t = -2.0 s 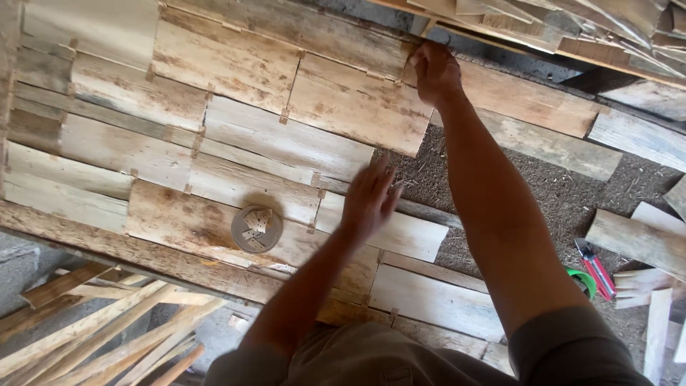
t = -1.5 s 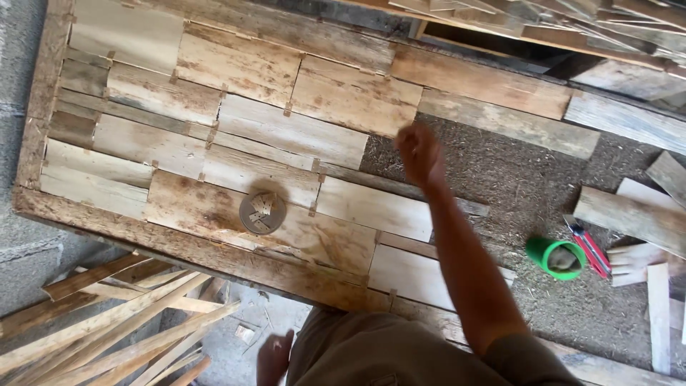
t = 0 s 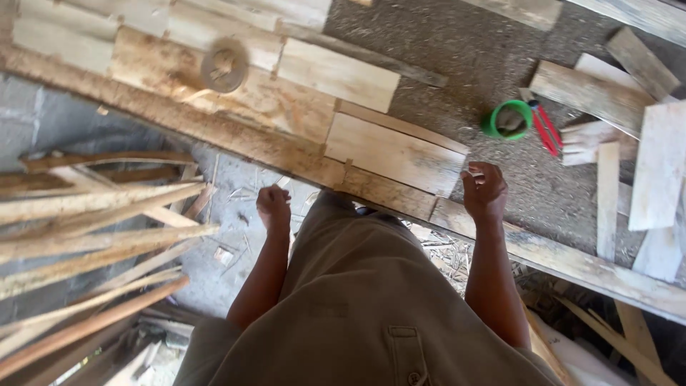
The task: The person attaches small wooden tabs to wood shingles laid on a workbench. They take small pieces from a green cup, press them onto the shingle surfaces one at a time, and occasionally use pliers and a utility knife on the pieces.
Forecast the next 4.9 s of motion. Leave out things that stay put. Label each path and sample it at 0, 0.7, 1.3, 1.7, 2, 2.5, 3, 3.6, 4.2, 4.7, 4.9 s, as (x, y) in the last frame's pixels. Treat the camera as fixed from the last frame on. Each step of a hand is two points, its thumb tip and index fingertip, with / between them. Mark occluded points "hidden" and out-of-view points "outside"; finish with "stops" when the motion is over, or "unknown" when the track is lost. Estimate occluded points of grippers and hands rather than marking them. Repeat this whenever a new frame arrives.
small brown tape tab: hidden (210, 98) (212, 79) (263, 111) (306, 145) (398, 151) (507, 126) (510, 107) (515, 109) (526, 114) (520, 114)
left hand: (277, 185)/(282, 194) (207, 94)/(207, 105) (213, 76)/(213, 96) (263, 123)/(263, 109) (302, 144)/(315, 123) (389, 132)/(399, 133) (472, 123)/(463, 121) (509, 101)/(475, 95) (508, 98)/(478, 93) (517, 107)/(516, 96) (513, 109)/(513, 97)
right hand: (464, 173)/(471, 165) (384, 157)/(388, 149) (355, 152)/(359, 145) (316, 146)/(315, 135) (302, 147)/(296, 130) (403, 151)/(401, 151) (510, 129)/(514, 130) (513, 109)/(538, 98) (526, 113)/(549, 105) (529, 110)/(549, 99) (531, 112)/(545, 99)

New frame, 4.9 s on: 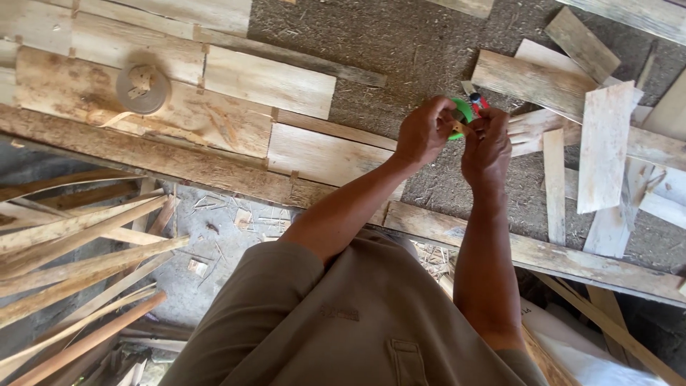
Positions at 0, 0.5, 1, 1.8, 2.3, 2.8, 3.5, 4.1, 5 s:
small brown tape tab: (460, 127) (452, 119) (444, 118) (447, 101) (468, 37) outside outside stops
left hand: (454, 121)/(452, 107) (442, 113)/(436, 100) (442, 112)/(439, 95) (439, 101)/(422, 81) (437, 52)/(419, 38) (441, 40)/outside (445, 36)/outside (445, 35)/outside (443, 29)/outside
right hand: (471, 125)/(484, 112) (488, 124)/(493, 115) (449, 115)/(464, 115) (458, 99)/(464, 96) (481, 34)/(481, 37) outside outside stops

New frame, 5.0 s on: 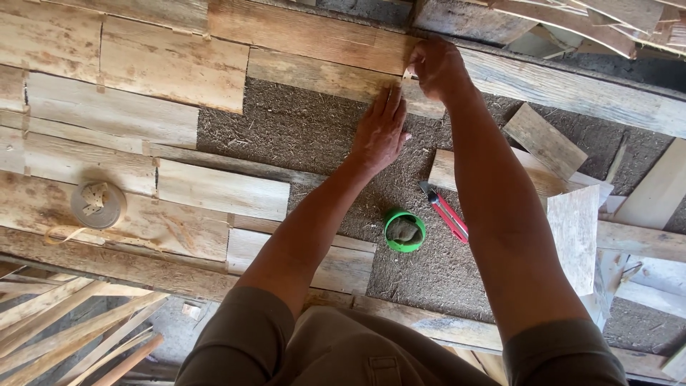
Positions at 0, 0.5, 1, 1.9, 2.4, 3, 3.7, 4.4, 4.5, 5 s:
left hand: (410, 130)/(400, 90) (408, 133)/(400, 96) (403, 133)/(397, 107) stops
right hand: (414, 67)/(411, 72) (412, 70)/(411, 74) (409, 70)/(409, 71) (410, 63)/(419, 59) (411, 54)/(422, 55) (406, 75)/(421, 61) (410, 73)/(418, 65) (403, 64)/(420, 61) (405, 62)/(422, 59) (403, 86)/(420, 59)

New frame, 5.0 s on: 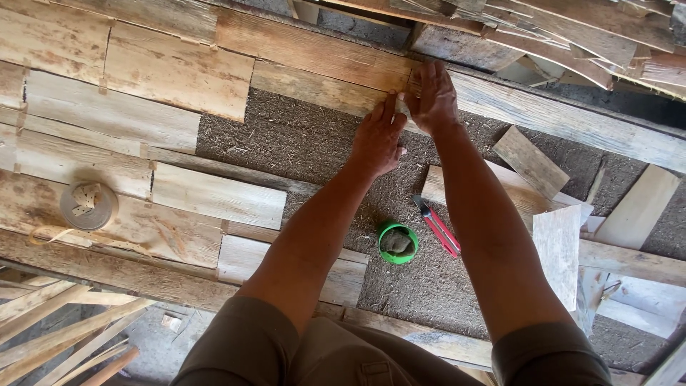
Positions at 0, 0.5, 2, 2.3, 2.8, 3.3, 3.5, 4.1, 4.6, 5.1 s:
green plastic cup: (398, 243) (398, 243) (409, 251) (411, 248) (475, 302) (463, 309) stops
wide pale wood shingle: (557, 256) (557, 256) (557, 256) (557, 256) (557, 256) (557, 256) (557, 256) (570, 256) (565, 247) (591, 263)
left hand: (403, 148)/(399, 113) (400, 147)/(397, 116) (249, 350)/(244, 352) (244, 330)/(241, 337) (228, 336)/(228, 333) (224, 321)/(231, 324) (214, 318)/(226, 320) (225, 339)/(238, 339) (233, 333)/(244, 336) (232, 334)/(240, 338)
right hand: (403, 98)/(419, 73) (447, 73)/(438, 71) (381, 277)/(439, 266) (385, 262)/(434, 258) (450, 305)/(501, 325) (492, 328)/(527, 350) (520, 350)/(545, 366) (536, 308)/(594, 312) (536, 303)/(592, 299) (599, 336)/(592, 321)

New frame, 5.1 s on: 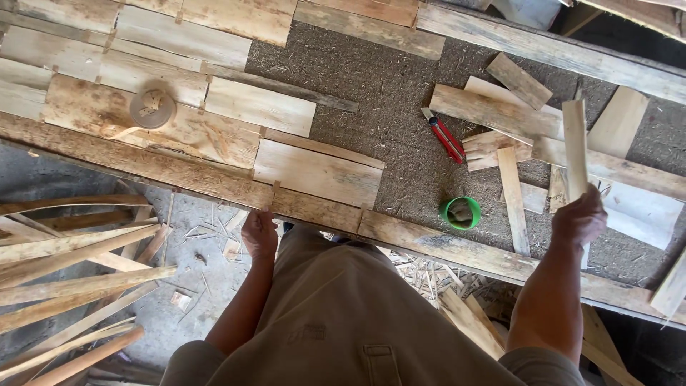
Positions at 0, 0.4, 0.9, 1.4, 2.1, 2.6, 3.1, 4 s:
wide pale wood shingle: (576, 148) (552, 112) (344, 73) (305, 61) (338, 53) (354, 18) (350, 9) (352, 15)
left hand: (266, 206)/(270, 218) (281, 179)/(283, 187) (316, 103)/(318, 94) (277, 75)/(279, 69) (284, 73)/(284, 72) (276, 48)/(277, 35) (288, 40)/(291, 20) (288, 43)/(301, 23)
right hand: (592, 197)/(584, 188) (587, 172)/(570, 170) (415, 96)/(412, 93) (412, 87)/(404, 79) (401, 87)/(407, 78) (410, 54)/(413, 48) (402, 43)/(405, 38) (403, 48)/(408, 45)

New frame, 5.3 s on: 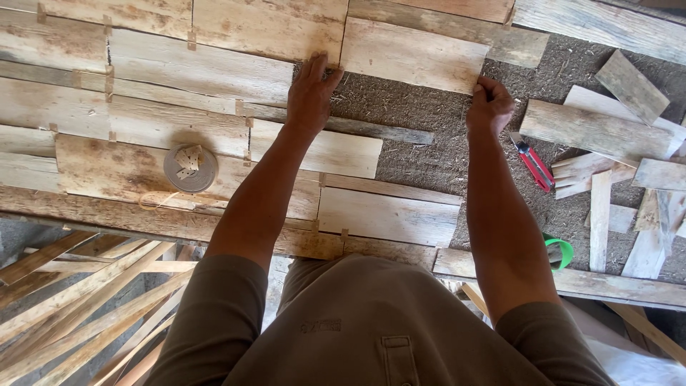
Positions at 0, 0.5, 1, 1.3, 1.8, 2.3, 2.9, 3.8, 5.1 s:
red utility knife: (535, 165) (535, 165) (535, 165) (535, 165) (535, 165) (535, 165) (522, 159) (492, 128) (444, 79)
left hand: (319, 90)/(341, 67) (321, 84)/(336, 58) (323, 82)/(340, 60) (323, 82)/(340, 58) (325, 86)/(341, 60) (325, 87)/(339, 58) (388, 98)/(378, 58) (390, 105)/(380, 65) (387, 102)/(380, 71)
right hand: (478, 85)/(479, 79) (480, 89)/(479, 81) (480, 88)/(477, 78) (480, 89)/(476, 78) (480, 88)/(476, 78) (505, 104)/(506, 93) (519, 169)/(532, 159) (491, 133)/(494, 130) (446, 85)/(440, 88)

